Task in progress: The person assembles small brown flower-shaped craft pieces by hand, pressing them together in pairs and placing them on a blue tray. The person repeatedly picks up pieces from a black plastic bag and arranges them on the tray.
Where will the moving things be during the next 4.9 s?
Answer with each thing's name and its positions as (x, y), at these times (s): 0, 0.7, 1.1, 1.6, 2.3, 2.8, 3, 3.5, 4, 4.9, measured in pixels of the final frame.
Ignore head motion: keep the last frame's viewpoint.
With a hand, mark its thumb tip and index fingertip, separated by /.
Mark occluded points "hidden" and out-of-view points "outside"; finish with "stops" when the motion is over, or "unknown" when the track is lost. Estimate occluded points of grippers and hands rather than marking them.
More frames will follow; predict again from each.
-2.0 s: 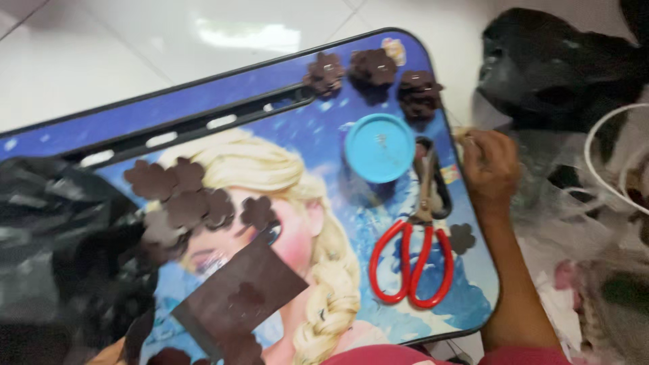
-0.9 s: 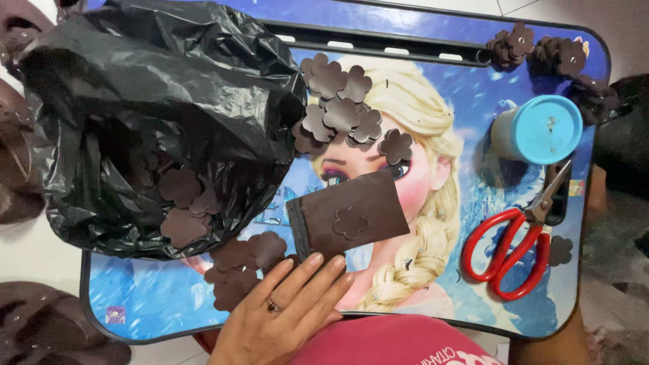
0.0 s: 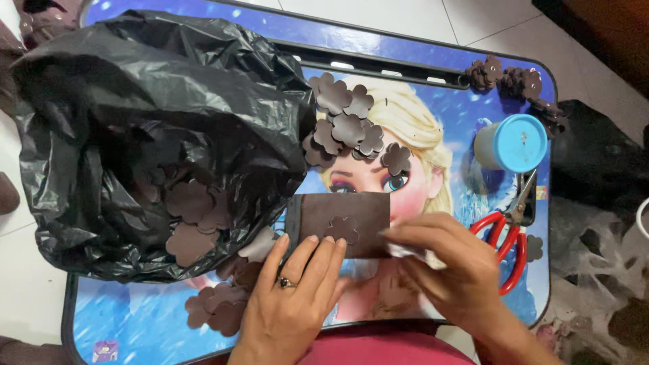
small white cloth wad: (414, 253) (373, 229) (383, 231) (366, 247) (388, 222) (365, 256) (338, 255) (350, 255) (374, 214) (396, 181)
left hand: (342, 281)/(337, 246) (348, 279)/(347, 246) (349, 278)/(347, 241) (343, 280)/(343, 242) (342, 263)/(352, 228) (330, 226)/(336, 214) (328, 228)/(337, 214) (332, 225)/(334, 196) (322, 230)/(332, 208) (301, 212)/(318, 187)
right hand: (407, 261)/(404, 239) (372, 229)/(367, 211) (378, 232)/(372, 213) (372, 250)/(365, 230) (383, 229)/(377, 206) (371, 259)/(360, 238) (356, 264)/(341, 238) (362, 266)/(347, 241) (377, 217)/(372, 195) (391, 179)/(389, 165)

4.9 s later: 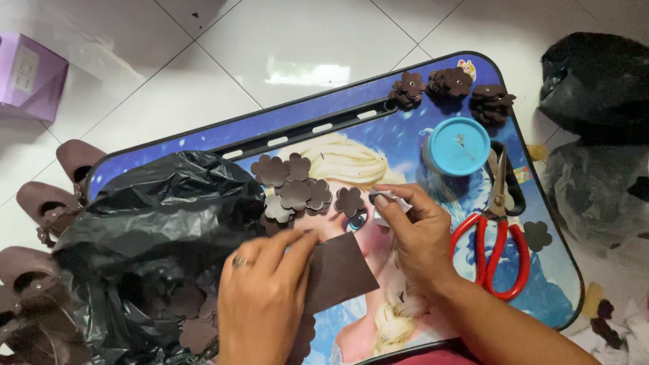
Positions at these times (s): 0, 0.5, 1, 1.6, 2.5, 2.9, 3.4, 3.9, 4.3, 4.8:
brown rectangular leather sheet: (330, 276) (327, 273) (333, 268) (331, 265) (340, 264) (341, 263) (337, 262) (334, 266) (340, 260) (342, 261)
small white cloth wad: (387, 202) (373, 206) (380, 202) (333, 265) (382, 263) (381, 282) (352, 241) (372, 283) (376, 248) (358, 264)
small brown flower cutout: hidden (317, 201) (331, 266) (337, 273) (351, 263) (352, 259) (349, 259) (345, 261) (356, 267) (354, 273)
left hand: (303, 266)/(308, 239) (312, 200)/(311, 187) (336, 269)/(331, 245) (343, 295)/(333, 273) (358, 291)/(343, 264) (355, 294)/(344, 264) (349, 299)/(342, 263) (337, 272)/(327, 251) (349, 302)/(336, 284) (349, 272)/(328, 245)
right hand: (382, 202)/(377, 189) (369, 207)/(364, 192) (373, 203)/(368, 189) (348, 265)/(332, 252) (387, 265)/(370, 254) (393, 284)/(371, 266) (364, 244)/(350, 233) (379, 287)/(367, 273) (382, 254)/(369, 239) (376, 271)/(357, 253)

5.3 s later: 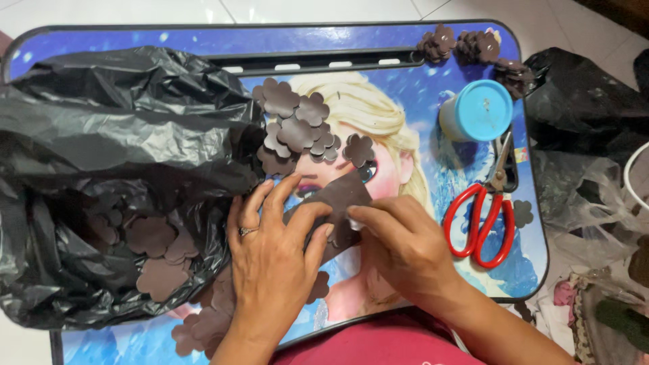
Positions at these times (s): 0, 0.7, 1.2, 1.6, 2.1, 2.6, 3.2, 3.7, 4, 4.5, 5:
brown rectangular leather sheet: (328, 217) (333, 218) (337, 218) (334, 217) (323, 225) (323, 225) (323, 225) (321, 226) (331, 223) (335, 241) (332, 243)
small white cloth wad: (355, 223) (340, 247) (365, 248) (378, 243) (375, 246) (568, 219) (500, 167) (492, 196) (540, 171) (549, 163) (431, 246)
plastic bottle with yellow cap: hidden hidden hidden hidden (522, 141) (522, 141) (490, 155) (486, 156) (508, 157) hidden hidden
small brown flower cutout: (358, 150) (358, 150) (358, 150) (358, 150) (358, 150) (359, 153) (292, 199) (250, 227) (270, 221) (313, 218) (323, 221)
left hand: (330, 231)/(322, 213) (329, 230)/(323, 214) (332, 231)/(327, 214) (329, 233)/(324, 220) (263, 253)/(264, 230) (333, 173)/(331, 152) (246, 240)/(234, 206) (274, 266)/(278, 250) (287, 267)/(261, 233) (328, 263)/(311, 230) (331, 241)/(321, 219)
right hand: (369, 235)/(357, 214) (352, 288)/(341, 245) (376, 262)/(361, 238) (388, 251)/(378, 232) (381, 250)/(377, 234) (548, 216)/(562, 210) (492, 158)/(503, 149) (514, 171)/(504, 166) (526, 148)/(542, 151) (544, 169)/(547, 161) (439, 247)/(430, 231)

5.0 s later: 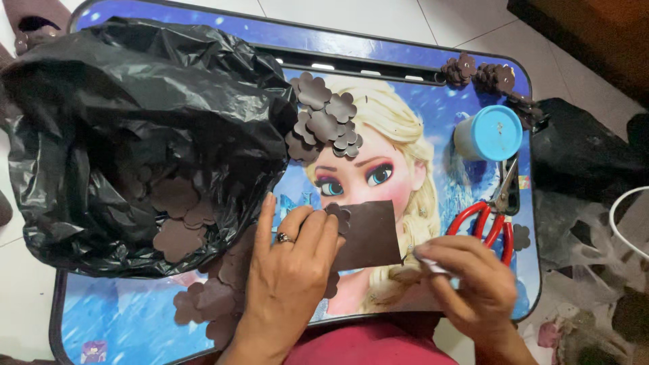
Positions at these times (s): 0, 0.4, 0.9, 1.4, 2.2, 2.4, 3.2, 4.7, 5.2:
small white cloth wad: (431, 264) (409, 244) (360, 236) (366, 239) (371, 251) (375, 273) (368, 275) (362, 252) (358, 248)
small brown flower cutout: (336, 219) (359, 240) (356, 244) (356, 239) (359, 239) (360, 240) (347, 232) (343, 237) (343, 239)
left hand: (336, 244)/(329, 222) (355, 271)/(351, 242) (348, 280)/(346, 251) (348, 278)/(350, 245) (342, 273)/(347, 243) (339, 266)/(345, 239) (339, 248)/(318, 228) (335, 228)/(324, 221) (336, 229)/(324, 222)
right hand: (438, 266)/(432, 248) (405, 250)/(399, 238) (377, 253)/(366, 224) (383, 249)/(374, 225) (384, 267)/(377, 240) (382, 284)/(373, 259) (370, 279)/(368, 261) (371, 265)/(358, 244) (368, 270)/(357, 244)

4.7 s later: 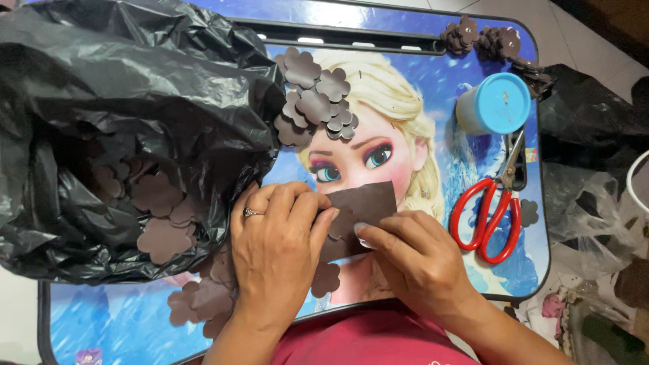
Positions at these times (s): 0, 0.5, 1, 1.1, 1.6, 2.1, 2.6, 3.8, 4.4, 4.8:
brown rectangular leather sheet: (347, 222) (347, 222) (348, 222) (348, 223) (346, 223) (334, 225) (334, 225) (338, 221) (346, 223) (346, 223)
small white cloth wad: (362, 236) (357, 232) (354, 243) (359, 249) (379, 239) (356, 242) (350, 235) (312, 216) (360, 207) (355, 200)
small brown flower cutout: hidden hidden hidden hidden (341, 123) (341, 123) (329, 120) (319, 229) (334, 220) (331, 219)
left hand: (333, 213)/(321, 206) (333, 214)/(320, 207) (331, 216)/(318, 207) (331, 215)/(318, 206) (323, 216)/(316, 207) (210, 239)/(206, 216) (323, 144)/(318, 135) (320, 262)/(317, 243) (337, 261)/(329, 231) (338, 264)/(329, 232)
right hand: (372, 249)/(358, 228) (369, 254)/(357, 229) (371, 264)/(356, 231) (369, 267)/(353, 235) (388, 256)/(376, 235) (362, 251)/(361, 233) (353, 245)/(353, 227) (333, 246)/(314, 213) (376, 239)/(357, 198) (367, 231)/(350, 192)

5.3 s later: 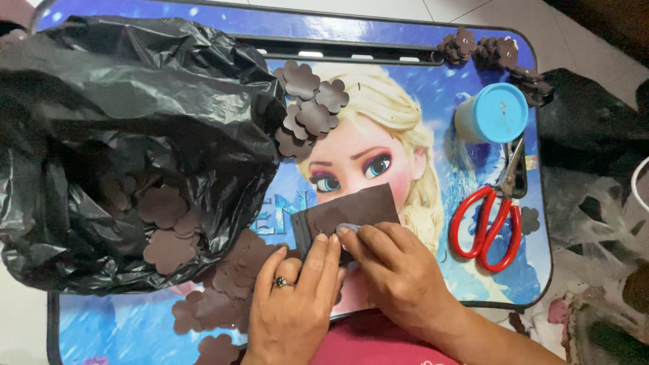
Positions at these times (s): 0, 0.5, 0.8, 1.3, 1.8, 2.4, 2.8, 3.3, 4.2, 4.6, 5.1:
brown rectangular leather sheet: (348, 225) (348, 224) (366, 228) (369, 237) (368, 238) (370, 240) (356, 235) (356, 237) (349, 228) stops
small white cloth wad: (346, 230) (366, 245) (377, 240) (346, 249) (353, 249) (378, 252) (377, 246) (364, 256) (358, 228) (355, 216) (395, 195)
small brown flower cutout: (330, 223) (330, 223) (353, 233) (352, 246) (351, 245) (355, 253) (348, 255) (350, 254) (338, 254) (342, 252) (343, 251)
left hand: (339, 269)/(330, 238) (339, 268)/(329, 234) (354, 266)/(346, 227) (344, 228)/(338, 182) (345, 229)/(334, 186) (345, 229)/(331, 188) (286, 241)/(269, 207) (194, 224)/(191, 193) (347, 298)/(332, 273) (346, 294)/(335, 265) (349, 290)/(338, 264)
right hand: (369, 268)/(352, 229) (382, 278)/(364, 241) (393, 264)/(380, 234) (361, 277)/(341, 249) (373, 281)/(352, 249) (389, 279)/(377, 248) (388, 276)/(374, 246) (376, 270)/(364, 252) (377, 252)/(361, 221) (367, 261)/(351, 213) (400, 222)/(389, 191)

